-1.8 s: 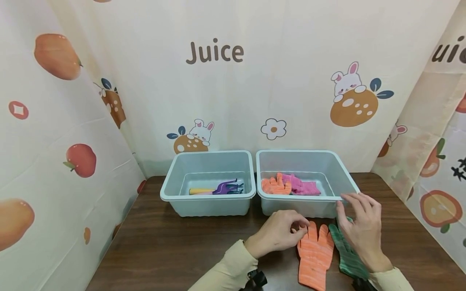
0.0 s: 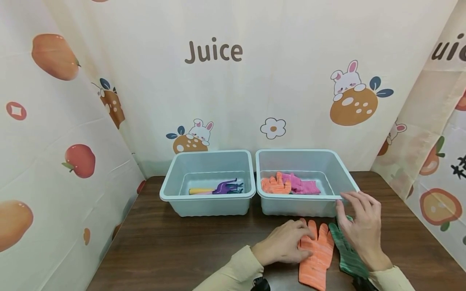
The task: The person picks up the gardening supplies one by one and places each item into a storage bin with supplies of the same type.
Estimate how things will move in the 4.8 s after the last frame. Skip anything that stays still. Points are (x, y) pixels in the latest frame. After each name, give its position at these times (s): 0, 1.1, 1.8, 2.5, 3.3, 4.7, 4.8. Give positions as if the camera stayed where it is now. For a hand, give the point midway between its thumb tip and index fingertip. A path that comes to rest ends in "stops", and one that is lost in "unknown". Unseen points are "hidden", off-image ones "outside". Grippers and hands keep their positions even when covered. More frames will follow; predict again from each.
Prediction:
left hand: (316, 249) (314, 255) (314, 257) (313, 259) (315, 261) (313, 250) (314, 250)

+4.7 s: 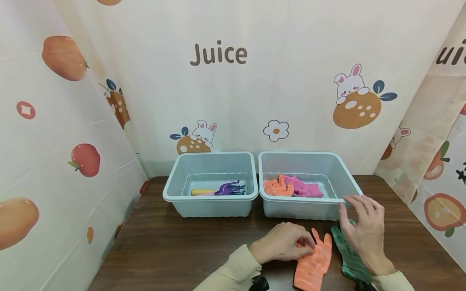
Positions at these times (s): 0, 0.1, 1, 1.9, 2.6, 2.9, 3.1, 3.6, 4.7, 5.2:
orange knit glove: (315, 259) (315, 259) (313, 255) (308, 245) (308, 239) (307, 236) (306, 235) (304, 231) (300, 226) (302, 223)
left hand: (316, 253) (316, 253) (315, 249) (311, 238) (308, 230) (307, 227) (306, 225) (303, 220) (298, 213) (300, 211)

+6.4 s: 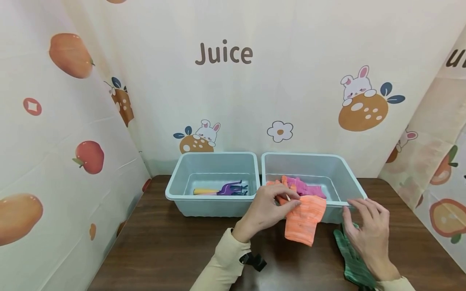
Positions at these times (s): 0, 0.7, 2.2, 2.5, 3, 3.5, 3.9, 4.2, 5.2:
orange knit glove: (304, 217) (299, 196) (304, 186) (307, 186) (305, 186) (305, 184) (305, 181) (304, 180) (293, 193)
left hand: (300, 203) (294, 188) (298, 175) (300, 172) (299, 172) (298, 170) (297, 167) (297, 166) (299, 172)

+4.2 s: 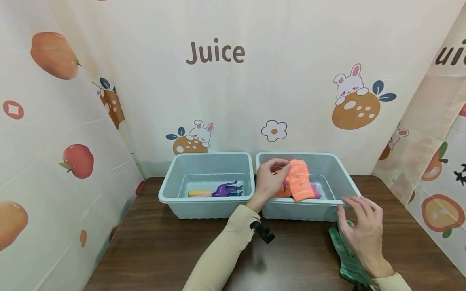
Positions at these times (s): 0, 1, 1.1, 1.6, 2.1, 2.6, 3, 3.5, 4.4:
orange knit glove: (299, 179) (286, 193) stops
left hand: (292, 166) (294, 172) (295, 173) (298, 180) (300, 188) (300, 194) (300, 196) (302, 199) (304, 203)

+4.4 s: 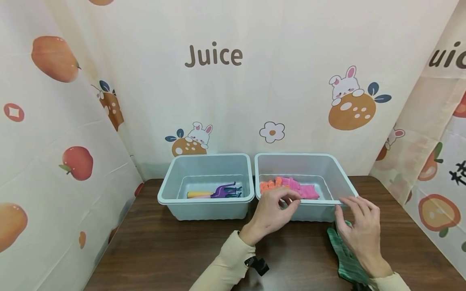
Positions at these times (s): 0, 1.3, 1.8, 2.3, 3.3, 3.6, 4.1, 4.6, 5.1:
left hand: (302, 203) (311, 231) (315, 235) (324, 239) (341, 269) (345, 269) (344, 274) stops

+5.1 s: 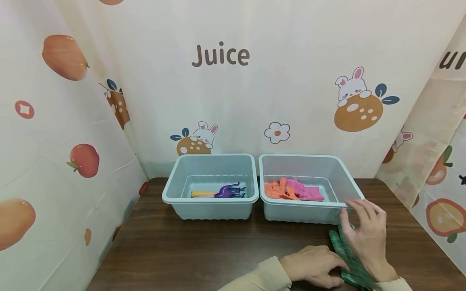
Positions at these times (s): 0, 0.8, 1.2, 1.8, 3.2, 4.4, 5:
green knit glove: (351, 262) (327, 259) (327, 259) (328, 261) (339, 272) (345, 252) (341, 231)
left hand: (350, 281) (339, 273) (334, 271) (333, 272) (342, 274) (345, 251) (339, 230)

